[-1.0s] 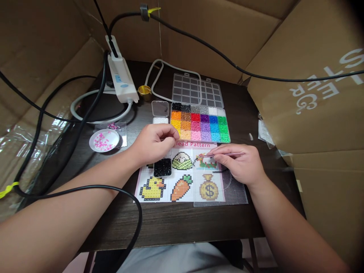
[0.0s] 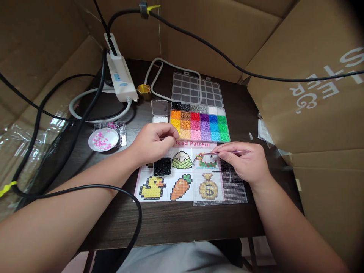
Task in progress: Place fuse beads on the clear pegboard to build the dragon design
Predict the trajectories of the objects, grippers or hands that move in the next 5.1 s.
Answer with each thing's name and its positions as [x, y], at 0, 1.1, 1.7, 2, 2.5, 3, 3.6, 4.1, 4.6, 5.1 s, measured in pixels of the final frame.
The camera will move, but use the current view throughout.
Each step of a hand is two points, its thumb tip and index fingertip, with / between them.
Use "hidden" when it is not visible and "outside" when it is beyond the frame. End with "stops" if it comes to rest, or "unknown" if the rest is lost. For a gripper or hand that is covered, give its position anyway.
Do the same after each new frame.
pink tweezers: [229, 152] [234, 152] [234, 152] [234, 152] [224, 153] [220, 154] [235, 152] stops
right hand: [217, 153]/[215, 154] [223, 153]/[221, 153] [223, 154]/[221, 153] [224, 153]/[222, 154] [214, 156]/[212, 155] [209, 157]/[205, 156] [223, 153]/[220, 154] stops

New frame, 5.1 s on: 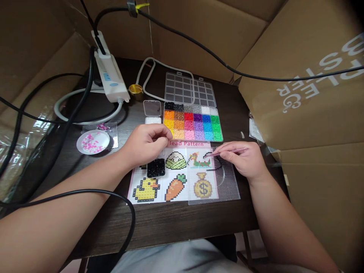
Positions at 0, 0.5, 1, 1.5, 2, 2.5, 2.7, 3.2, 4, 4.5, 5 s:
pink tweezers: [227, 151] [227, 151] [230, 151] [228, 152] [231, 151] [226, 148] [217, 152] [214, 154] [212, 155] [222, 152] [227, 152]
right hand: [217, 152]/[216, 153] [217, 151]/[215, 152] [219, 151]/[217, 152] [217, 153]/[215, 153] [220, 151]/[218, 153] [214, 148]/[213, 148] [207, 152]/[205, 153] [205, 154]/[203, 156] [204, 156]/[201, 158] [211, 154]/[208, 155] [216, 154]/[214, 155]

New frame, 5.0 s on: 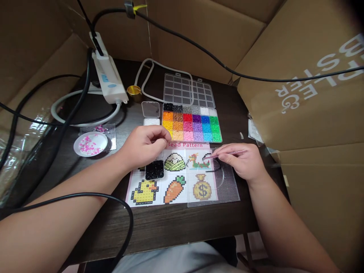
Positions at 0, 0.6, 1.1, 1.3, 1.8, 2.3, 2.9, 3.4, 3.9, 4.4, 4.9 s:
pink tweezers: [226, 153] [226, 154] [224, 152] [213, 155] [211, 155] [212, 156] [225, 152] [228, 152] [227, 153] stops
right hand: [215, 155]/[213, 156] [215, 156]/[213, 156] [212, 153]/[210, 153] [203, 156]/[201, 157] [201, 156]/[200, 158] [202, 156]/[199, 158] [215, 152]/[213, 155] [217, 153]/[216, 155] [217, 154]/[215, 155] stops

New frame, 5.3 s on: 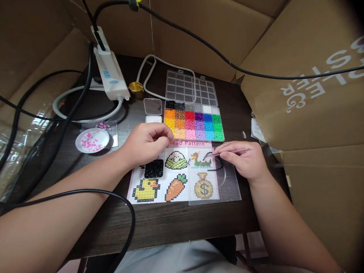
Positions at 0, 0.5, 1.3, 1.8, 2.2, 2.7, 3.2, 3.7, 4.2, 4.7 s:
pink tweezers: [229, 152] [214, 155] [214, 156] [231, 155] [228, 155] [228, 156] [229, 156] [219, 155] [213, 157] [216, 157]
right hand: [217, 153]/[215, 154] [203, 156]/[201, 157] [202, 157]/[199, 158] [220, 156]/[217, 157] [218, 157]/[215, 157] [217, 158]/[215, 157] [218, 156]/[216, 158] [208, 156]/[206, 157] [202, 159]/[198, 159] [205, 157]/[202, 158]

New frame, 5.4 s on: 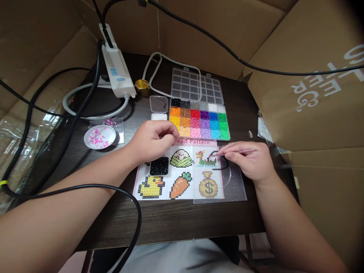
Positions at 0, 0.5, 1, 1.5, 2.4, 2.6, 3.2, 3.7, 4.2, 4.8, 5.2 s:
pink tweezers: [234, 152] [233, 154] [233, 153] [233, 153] [234, 153] [236, 152] [219, 157] [218, 157] [217, 158] [235, 153] [235, 155]
right hand: [222, 153]/[221, 155] [222, 154]/[220, 155] [221, 155]/[220, 156] [221, 156]/[219, 156] [223, 156]/[221, 156] [223, 154]/[221, 153] [207, 161]/[205, 159] [207, 160]/[204, 159] [206, 160]/[203, 160] [223, 155]/[221, 155] [223, 158]/[222, 158]

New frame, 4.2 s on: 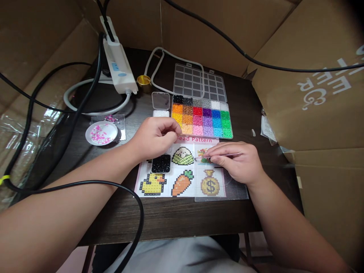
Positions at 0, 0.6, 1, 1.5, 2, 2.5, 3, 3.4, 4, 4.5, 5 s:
pink tweezers: [220, 155] [238, 151] [238, 153] [238, 153] [238, 153] [237, 153] [238, 153] [237, 153] [223, 157] [222, 157] [238, 155]
right hand: [208, 158]/[206, 157] [226, 153]/[224, 153] [226, 156]/[224, 156] [225, 155]/[223, 156] [225, 156]/[224, 156] [224, 156]/[223, 156] [225, 156]/[224, 156] [226, 155]/[224, 155] [211, 160]/[209, 161] [211, 160]/[209, 160] [226, 159]/[225, 160]

